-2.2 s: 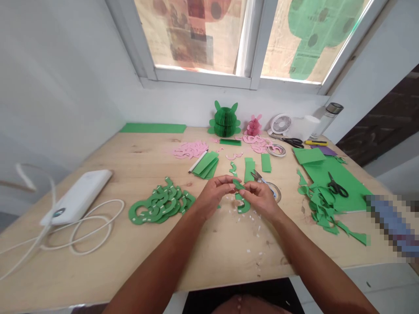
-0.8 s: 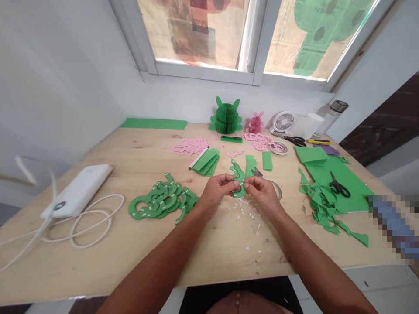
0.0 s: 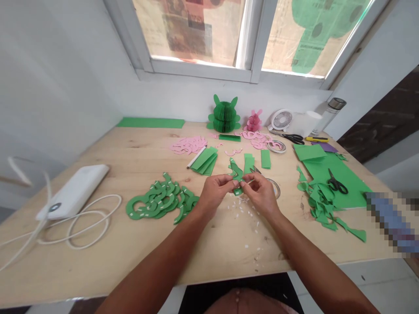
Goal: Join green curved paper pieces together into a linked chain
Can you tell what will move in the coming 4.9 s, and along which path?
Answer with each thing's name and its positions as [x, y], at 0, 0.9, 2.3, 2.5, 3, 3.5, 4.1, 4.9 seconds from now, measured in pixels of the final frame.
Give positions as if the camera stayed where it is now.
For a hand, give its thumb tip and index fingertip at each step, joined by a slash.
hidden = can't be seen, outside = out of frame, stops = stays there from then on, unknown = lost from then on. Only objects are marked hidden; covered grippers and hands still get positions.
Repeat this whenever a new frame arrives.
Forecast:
green curved paper piece: [238, 177] [240, 176] [233, 173] [234, 173] [247, 169] stops
left hand: [242, 183]/[240, 185] [241, 184]/[242, 186] [233, 176]/[228, 177] [233, 177]/[229, 178] [240, 184]/[240, 182] [241, 184]/[238, 184] [241, 184]/[239, 184] [236, 185]/[238, 186]
right hand: [242, 183]/[243, 182] [242, 184]/[244, 187] [246, 182]/[248, 189] [246, 183]/[244, 183] [248, 176]/[250, 182] [243, 182]/[243, 186] stops

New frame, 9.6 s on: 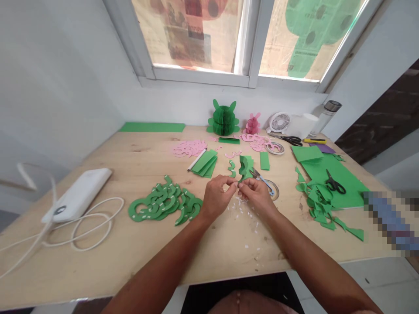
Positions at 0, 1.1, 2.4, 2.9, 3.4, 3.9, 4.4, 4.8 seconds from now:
green curved paper piece: [244, 169] [238, 168] [247, 172] [240, 168] [229, 165] [238, 169] [243, 169] [244, 171]
left hand: [234, 185]/[237, 187] [233, 182]/[235, 185] [236, 186]/[238, 188] [235, 182]/[236, 186] [229, 176]/[228, 179] [234, 180]/[234, 184] [240, 186]/[237, 190] [239, 186]/[236, 192]
right hand: [238, 184]/[240, 189] [241, 185]/[240, 189] [240, 187]/[239, 192] [241, 187]/[239, 191] [242, 194]/[237, 195] [247, 179]/[243, 182] stops

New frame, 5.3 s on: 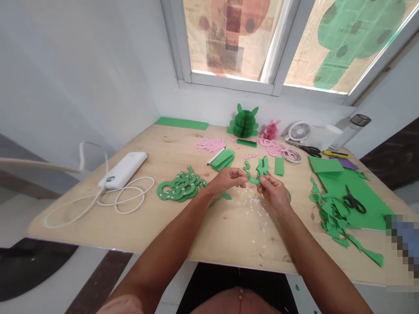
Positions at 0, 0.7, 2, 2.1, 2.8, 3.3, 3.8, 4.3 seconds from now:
green curved paper piece: [261, 172] [258, 175] [256, 176] [256, 176] [252, 175] [253, 172] [252, 173] [249, 174]
green curved paper piece: [221, 197] [222, 196] [232, 207] [232, 208] [232, 181] [246, 173] stops
left hand: [248, 180]/[247, 181] [220, 198]/[221, 195] [222, 206]/[226, 205] [222, 206]/[226, 205] [230, 184]/[224, 183] [243, 177]/[240, 172] [248, 174]/[247, 175] [246, 174]/[244, 176]
right hand: [260, 179]/[261, 182] [258, 181]/[257, 185] [257, 182]/[256, 186] [256, 183]/[255, 186] [253, 183]/[252, 188] [252, 183]/[252, 189] [250, 183]/[249, 188] [247, 186]/[246, 189]

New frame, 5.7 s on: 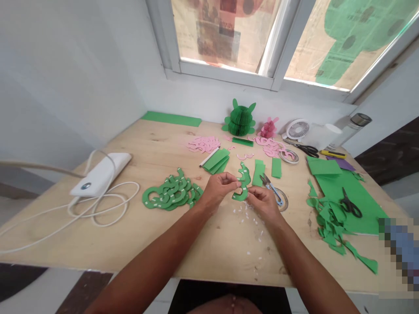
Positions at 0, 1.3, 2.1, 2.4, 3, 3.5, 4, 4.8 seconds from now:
green curved paper piece: [245, 181] [245, 183] [245, 185] [246, 195] stops
green curved paper piece: [244, 184] [243, 186] [244, 188] [245, 197] stops
left hand: [245, 185]/[238, 185] [242, 187]/[241, 182] [244, 189]/[242, 185] [248, 194]/[247, 192] stops
right hand: [243, 196]/[243, 199] [243, 197]/[242, 199] [253, 188]/[249, 187] [249, 190]/[249, 192] [250, 190]/[256, 198] [250, 189]/[250, 191] stops

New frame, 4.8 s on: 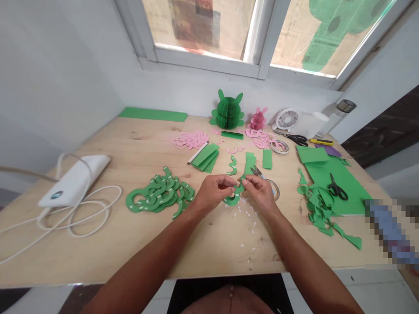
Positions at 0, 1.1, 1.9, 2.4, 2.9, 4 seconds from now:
green curved paper piece: [238, 191] [243, 200] [243, 200] [237, 188] stops
green curved paper piece: [237, 193] [242, 202] [241, 203] [236, 190] stops
left hand: [238, 190]/[237, 187] [242, 199]/[243, 195] [242, 199]/[243, 195] [236, 186]/[236, 181] [237, 187]/[236, 185] [236, 187]/[235, 191]
right hand: [242, 181]/[238, 184] [251, 181]/[245, 183] [251, 181]/[245, 183] [240, 184]/[240, 183] stops

